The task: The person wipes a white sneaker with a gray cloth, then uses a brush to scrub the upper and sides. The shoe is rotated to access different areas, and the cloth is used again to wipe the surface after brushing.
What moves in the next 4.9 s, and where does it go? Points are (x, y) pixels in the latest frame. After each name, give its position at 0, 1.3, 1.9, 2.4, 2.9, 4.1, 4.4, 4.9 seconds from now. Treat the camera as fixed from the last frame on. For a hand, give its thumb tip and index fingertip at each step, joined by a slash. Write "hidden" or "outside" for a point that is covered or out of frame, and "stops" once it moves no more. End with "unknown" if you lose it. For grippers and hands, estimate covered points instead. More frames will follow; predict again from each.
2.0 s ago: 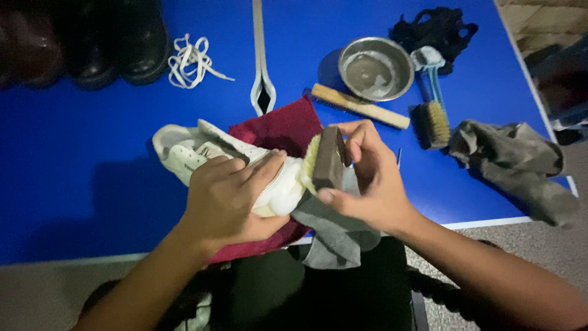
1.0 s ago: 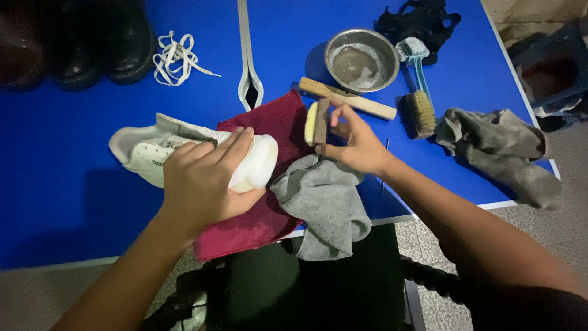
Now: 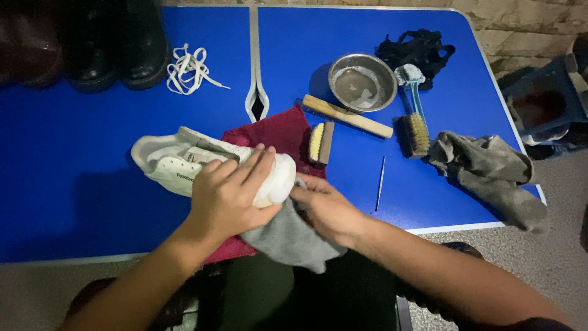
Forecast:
white Reebok sneaker: (211, 167) (197, 163) (198, 164) (195, 160) (193, 160) (188, 160) (191, 158) (225, 174)
light gray cloth: (292, 235) (283, 227) (284, 237) (312, 224) (289, 234) (316, 213) (327, 196) (322, 204)
left hand: (278, 191)/(275, 149) (283, 198)/(263, 138) (274, 204)/(266, 142) (288, 207)/(259, 140) (275, 193)/(261, 140) (276, 194)/(248, 138) (284, 193)/(247, 142) (284, 246)/(280, 165)
right hand: (279, 191)/(263, 179) (313, 201)/(281, 201) (300, 214)/(286, 237) (344, 189)/(321, 196) (314, 231)/(294, 235) (327, 168)/(333, 173) (379, 128)/(358, 127) (318, 170)/(325, 191)

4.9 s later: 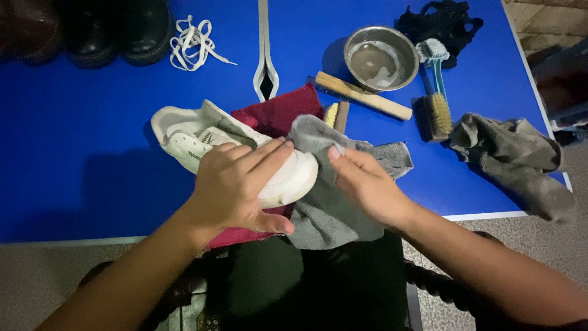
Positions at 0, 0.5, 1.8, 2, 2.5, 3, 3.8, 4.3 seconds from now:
white Reebok sneaker: (231, 154) (228, 151) (216, 149) (219, 151) (216, 150) (211, 149) (204, 150) (205, 144)
light gray cloth: (338, 188) (335, 185) (338, 176) (342, 177) (342, 178) (338, 181) stops
left hand: (295, 232)/(291, 145) (299, 223)/(279, 142) (293, 202)/(279, 148) (298, 205)/(283, 150) (290, 202)/(285, 145) (283, 194)/(280, 137) (252, 165)/(269, 123) (248, 119)/(272, 104)
right hand: (331, 152)/(338, 174) (327, 173)/(306, 151) (291, 199)/(286, 191) (284, 204)/(281, 195) (282, 203)/(277, 195) (288, 190)/(283, 177) (354, 128)/(344, 111) (288, 193)/(282, 194)

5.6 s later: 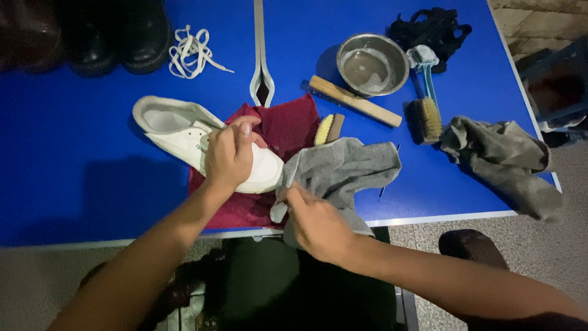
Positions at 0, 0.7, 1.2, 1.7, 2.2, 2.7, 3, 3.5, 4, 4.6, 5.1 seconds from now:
white Reebok sneaker: (207, 145) (206, 144) (204, 147) (205, 148) (206, 149) (207, 150) (219, 143) (220, 151) (242, 162) (250, 168) (240, 161)
light gray cloth: (335, 182) (327, 193) (334, 190) (324, 201) (329, 193) (327, 204) (337, 193) (322, 192) (324, 194) stops
left hand: (244, 125)/(261, 124) (246, 133)/(265, 127) (246, 130)/(260, 131) (245, 120)/(265, 132) (261, 130)/(273, 119) (258, 148)/(268, 126) (259, 168)/(265, 133) (217, 212)/(249, 150) (210, 232)/(261, 170) (133, 207)/(223, 131) (171, 183)/(232, 134)
right hand: (300, 216)/(286, 203) (334, 150)/(328, 141) (295, 202)/(286, 195) (316, 177)/(303, 170) (275, 210)/(272, 206) (329, 154)/(320, 152) (308, 171)/(296, 171) (341, 138)/(324, 122) (321, 188)/(311, 190) (334, 162)/(324, 159) (336, 208)/(330, 203)

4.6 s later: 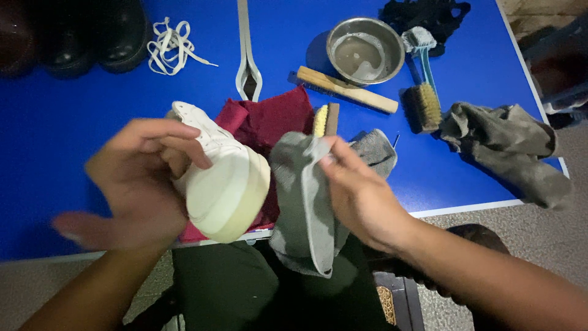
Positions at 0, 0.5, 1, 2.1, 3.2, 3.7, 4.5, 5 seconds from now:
white Reebok sneaker: (222, 175) (215, 165) (221, 187) (262, 240) (266, 224) (252, 197) (287, 150) (305, 108)
light gray cloth: (312, 198) (311, 199) (307, 204) (325, 175) (325, 200) (314, 211) (295, 230) (295, 230)
left hand: (66, 236)/(193, 133) (127, 198)/(208, 134) (68, 144)/(190, 135) (261, 147)/(278, 185) (283, 188)/(281, 178) (258, 153)/(259, 118) (168, 130)/(141, 89) (249, 191)/(243, 190)
right hand: (323, 160)/(312, 156) (325, 214)/(319, 207) (334, 159)/(320, 149) (284, 224)/(290, 201) (346, 135)/(321, 121) (333, 155)/(313, 112) (308, 169)/(326, 122) (336, 142)/(326, 95)

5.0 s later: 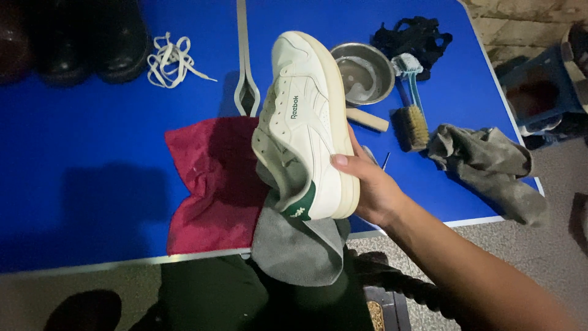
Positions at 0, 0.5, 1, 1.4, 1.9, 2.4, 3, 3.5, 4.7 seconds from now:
white Reebok sneaker: (305, 127) (284, 152) (248, 122) (253, 132) (244, 154) (241, 156) (241, 142) (272, 130) (257, 170)
left hand: (260, 209)/(256, 208) (273, 170)/(278, 163) (249, 170)/(243, 163) (263, 195)/(263, 181) (239, 186)/(252, 173) (236, 173)/(220, 185) (229, 161)/(221, 181) (264, 183)/(262, 195) (229, 154)/(236, 162)
right hand: (336, 161)/(325, 115) (276, 206)/(314, 128) (286, 191)/(326, 118) (253, 161)/(252, 141) (239, 148)/(254, 140) (239, 89)/(254, 104) (303, 208)/(293, 162) (306, 184)/(318, 129) (332, 170)/(322, 118)

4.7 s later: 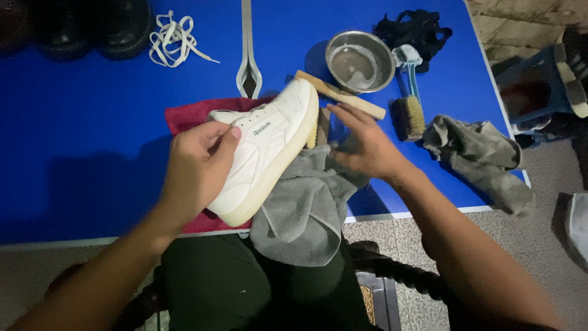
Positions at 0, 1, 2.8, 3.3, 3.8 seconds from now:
white Reebok sneaker: (262, 149) (239, 124) (246, 123) (248, 126) (253, 135)
short wooden brush with yellow bristles: (319, 129) hidden outside (384, 19) (343, 61)
dark red towel: (225, 161) (231, 162) (244, 158) stops
left hand: (236, 132)/(242, 140) (214, 122)/(220, 143) (236, 123)/(243, 124) (236, 122)/(242, 129) (244, 135)/(251, 127)
right hand: (333, 154)/(326, 102) (281, 136)/(288, 105) (355, 25)/outside (365, 45)/(394, 0) (334, 85)/(369, 40)

